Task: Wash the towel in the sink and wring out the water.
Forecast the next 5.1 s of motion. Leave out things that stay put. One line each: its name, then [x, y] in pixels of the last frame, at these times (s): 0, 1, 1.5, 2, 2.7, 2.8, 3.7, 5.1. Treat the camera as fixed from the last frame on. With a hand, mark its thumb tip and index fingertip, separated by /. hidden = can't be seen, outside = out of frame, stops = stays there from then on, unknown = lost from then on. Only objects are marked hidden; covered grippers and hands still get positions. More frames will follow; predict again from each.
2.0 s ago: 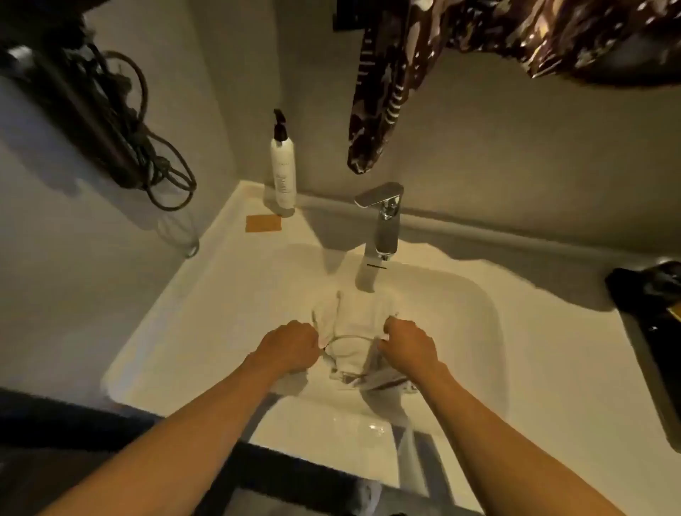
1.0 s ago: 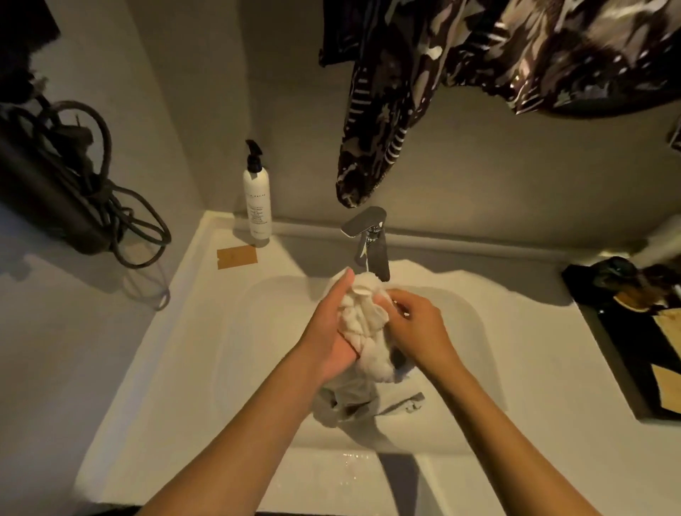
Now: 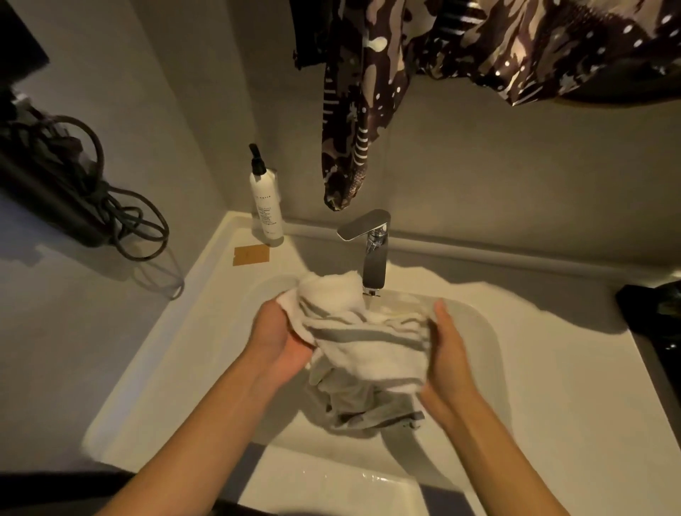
white towel with gray stripes: [360, 335] [378, 332] [358, 349] [360, 370] [414, 355] [411, 343] [398, 363] outside
left hand: [315, 289]/[336, 283] [402, 314]/[403, 308] [361, 328]/[364, 330] [354, 357]/[353, 363] [429, 317]/[409, 302] [431, 320]/[406, 293] [381, 346]/[384, 365] unknown
right hand: [425, 306]/[388, 308] [358, 351]/[337, 336] [345, 362]/[355, 357] [362, 403]/[373, 373] [422, 357]/[374, 358] [387, 388]/[376, 375] [405, 364]/[396, 358] unknown

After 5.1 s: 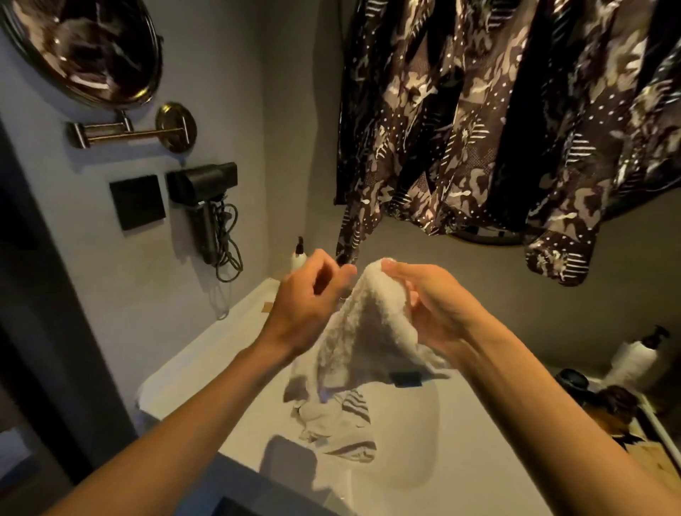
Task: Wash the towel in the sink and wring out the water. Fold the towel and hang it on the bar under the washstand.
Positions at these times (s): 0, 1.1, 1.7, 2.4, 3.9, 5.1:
white towel with gray stripes: [367, 335] [376, 345] [362, 407] [544, 491] outside outside
left hand: [357, 268]/[337, 286] [407, 158]/[399, 188] [330, 344]/[351, 349] [428, 377]/[424, 390] outside outside
right hand: [379, 270]/[369, 281] [398, 305]/[385, 305] [401, 354]/[391, 346] outside outside outside

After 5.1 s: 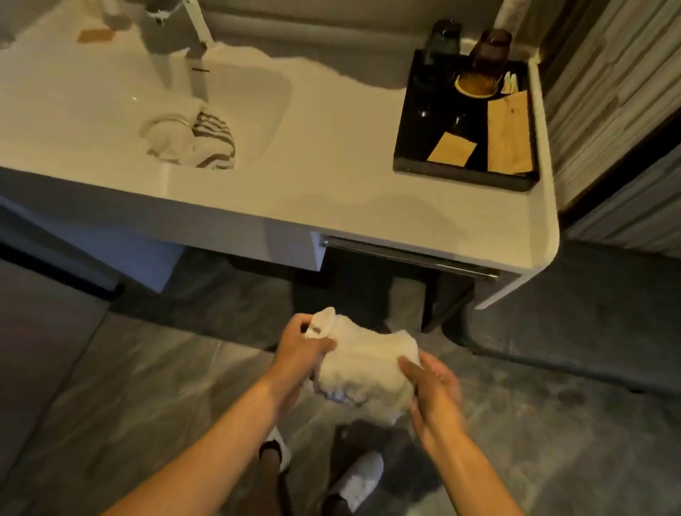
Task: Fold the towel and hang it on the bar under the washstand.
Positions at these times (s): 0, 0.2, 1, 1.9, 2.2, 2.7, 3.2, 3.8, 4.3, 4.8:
white towel with gray stripes: [364, 364] [370, 310] [366, 265] [304, 218] hidden hidden hidden hidden hidden hidden
white towel with gray stripes: [179, 138] [179, 138] [179, 138] [179, 138] [179, 138] [168, 123] outside outside outside [101, 1]
left hand: [334, 344]/[326, 327] [341, 297]/[331, 287] [349, 262]/[348, 253] [128, 139]/[148, 148] [104, 116]/[120, 126] [143, 113]/[143, 106] outside outside unknown
right hand: [401, 364]/[403, 354] [408, 314]/[410, 301] [383, 268]/[388, 271] [200, 113]/[206, 127] [179, 110]/[182, 119] [167, 90]/[169, 98] outside outside unknown

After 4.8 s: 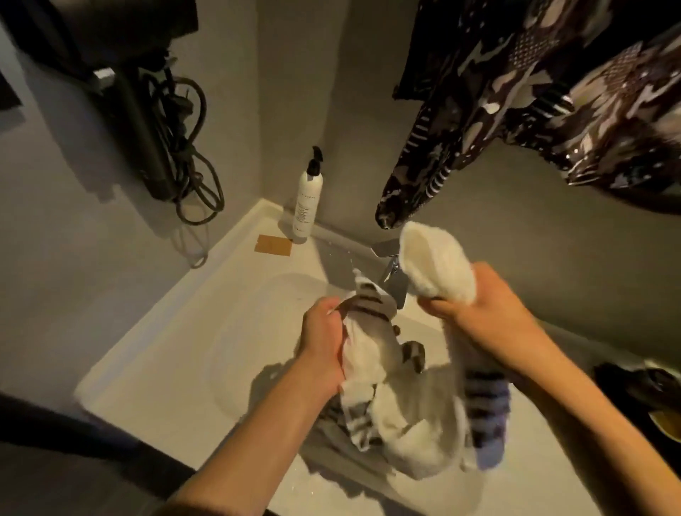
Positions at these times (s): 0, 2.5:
white towel with gray stripes: [420, 383] [366, 369]
left hand: [347, 295]/[377, 302] [396, 329]/[392, 324]
right hand: [411, 299]/[441, 287] [341, 388]/[346, 365]

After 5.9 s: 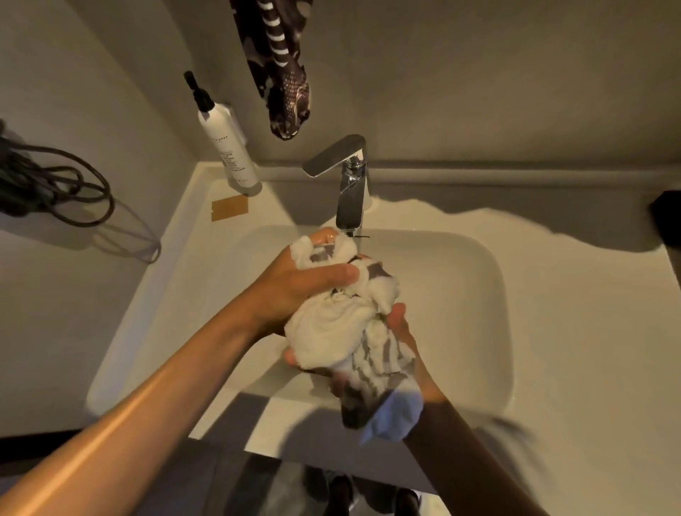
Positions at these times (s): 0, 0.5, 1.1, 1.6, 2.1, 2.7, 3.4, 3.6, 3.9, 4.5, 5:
white towel with gray stripes: [346, 325] [342, 320] [351, 330] [366, 319] [382, 309] [372, 283] [398, 254] [374, 273] hidden [336, 202] [441, 244]
left hand: [356, 270]/[346, 259] [360, 262]/[354, 265] [352, 290]/[346, 303] [355, 311]/[345, 305] [337, 271]/[334, 267] [300, 183]/[285, 183] unknown

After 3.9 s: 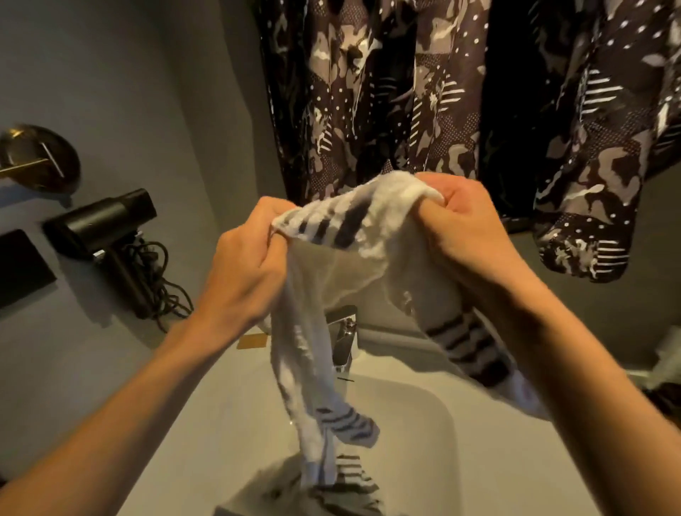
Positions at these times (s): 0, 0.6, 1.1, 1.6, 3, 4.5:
white towel with gray stripes: [356, 266] [330, 323] [360, 342] [370, 405] [356, 396] [381, 399]
left hand: [277, 222]/[298, 212] [301, 260]/[293, 277] [363, 311]/[372, 308] [384, 310]/[390, 321] [346, 305]/[357, 321] [392, 337]/[386, 342]
right hand: [405, 200]/[390, 218] [405, 209]/[382, 204] [406, 205]/[418, 211] [377, 334]/[381, 357] [372, 285]/[372, 298] [406, 351]/[393, 373]

